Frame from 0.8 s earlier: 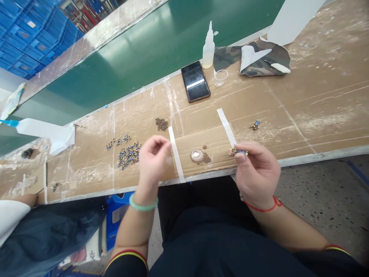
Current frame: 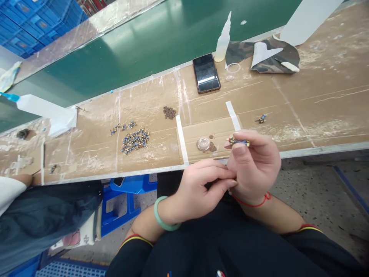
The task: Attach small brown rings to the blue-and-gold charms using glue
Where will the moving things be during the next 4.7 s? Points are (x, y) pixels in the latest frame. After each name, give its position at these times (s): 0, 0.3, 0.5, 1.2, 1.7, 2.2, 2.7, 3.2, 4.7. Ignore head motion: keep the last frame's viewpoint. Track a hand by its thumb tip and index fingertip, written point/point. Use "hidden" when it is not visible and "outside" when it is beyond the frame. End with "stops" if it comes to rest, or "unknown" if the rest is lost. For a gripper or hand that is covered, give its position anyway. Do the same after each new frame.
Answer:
blue-and-gold charm: (238, 142) (215, 153) (224, 145) (210, 142) (203, 142) (204, 143) (193, 143) (191, 149) (222, 146)
small brown ring: (194, 150) (203, 163) (211, 174) (189, 167) (191, 165) (191, 164) (197, 156) (198, 161) hidden
left hand: (238, 181)/(236, 185) (233, 186)/(222, 189) (218, 179)/(208, 178) (193, 171)/(190, 169) (196, 171)/(193, 168) (195, 168)/(192, 165) (199, 160)/(197, 160) (202, 167)/(196, 165) (216, 191)/(207, 143)
right hand: (231, 144)/(230, 137) (216, 155)/(210, 149) (222, 148)/(218, 142) (209, 145)/(207, 144) (206, 144)/(203, 145) (209, 145)/(204, 147) (203, 150)/(199, 151) (200, 161)/(196, 156) (222, 152)/(217, 149)

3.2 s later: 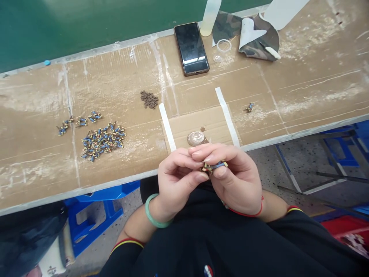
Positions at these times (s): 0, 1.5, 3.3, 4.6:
blue-and-gold charm: (214, 165) (248, 157) (239, 124) (247, 108)
left hand: (212, 177)/(201, 173) (227, 201)/(216, 144) (195, 166)/(190, 139) (164, 161)/(164, 163)
right hand: (211, 170)/(207, 166) (244, 159)/(235, 153) (233, 129)/(231, 121) unknown

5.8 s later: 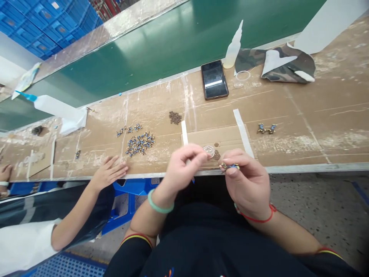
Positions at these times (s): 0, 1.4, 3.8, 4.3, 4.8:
blue-and-gold charm: (229, 166) (245, 160) hidden hidden (272, 141)
bunch of small brown rings: hidden (172, 122) (100, 126) (90, 133) (90, 133)
left hand: (201, 144)/(202, 155) (170, 129)/(173, 130) (108, 126)/(107, 125) (89, 130)/(89, 130) (154, 110)/(158, 106)
right hand: (223, 167)/(224, 163) (235, 160)/(239, 158) unknown

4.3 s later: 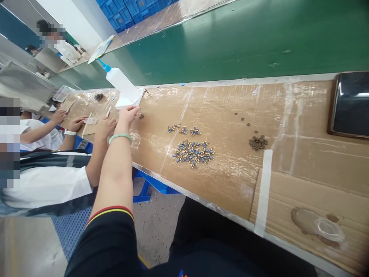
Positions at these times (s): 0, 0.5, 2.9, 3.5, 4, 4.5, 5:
small brown ring: hidden (225, 112) hidden hidden outside (288, 260) (282, 250)
left hand: (141, 111)/(140, 111) (219, 113)/(225, 110) outside outside outside outside/(272, 255) (296, 253)/(264, 250)

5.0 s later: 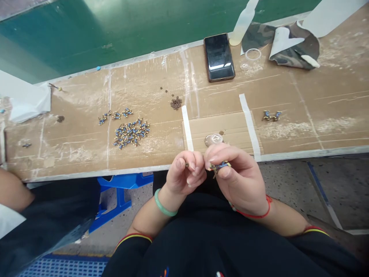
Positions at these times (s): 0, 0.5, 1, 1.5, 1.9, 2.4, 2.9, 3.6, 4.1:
blue-and-gold charm: (220, 167) (228, 146) (223, 148) (225, 150) (230, 149) (217, 169) (219, 172) (228, 175) (243, 181)
small brown ring: (187, 165) (190, 167) (192, 175) (193, 174) (199, 171) (207, 167) (211, 170) hidden hidden
left hand: (182, 158)/(187, 174) (184, 164)/(195, 176) (189, 173)/(194, 183) (189, 173)/(195, 181) (191, 163)/(197, 172) (204, 164)/(208, 176) (213, 171)/(207, 182) (219, 164)/(226, 184) (221, 181)/(248, 188)
right hand: (217, 172)/(209, 169) (220, 142)/(217, 140) (215, 142)/(214, 142) (218, 142)/(217, 142) (222, 141)/(219, 142) (219, 166)/(210, 166) (221, 174)/(214, 171) (224, 178)/(222, 171) (236, 183)/(236, 173)

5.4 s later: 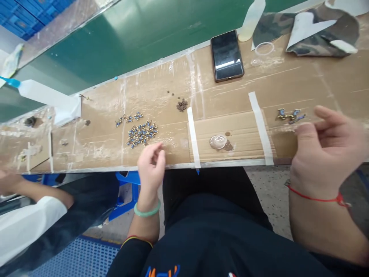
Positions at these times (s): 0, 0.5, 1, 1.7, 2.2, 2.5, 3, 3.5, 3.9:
blue-and-gold charm: hidden hidden (202, 179) (242, 168) (242, 164) (257, 162) (317, 152) (314, 145) (278, 146)
small brown ring: (168, 92) (168, 92) (168, 92) (168, 92) (169, 90) (200, 115) (215, 133) (237, 159) (264, 191)
left hand: (160, 150)/(164, 144) (147, 143)/(144, 146) (200, 179)/(195, 179) (166, 96)/(168, 99) (167, 91)/(167, 92) (197, 112)/(198, 119) (295, 201)/(271, 199) (281, 204)/(277, 201) (275, 204)/(249, 192)

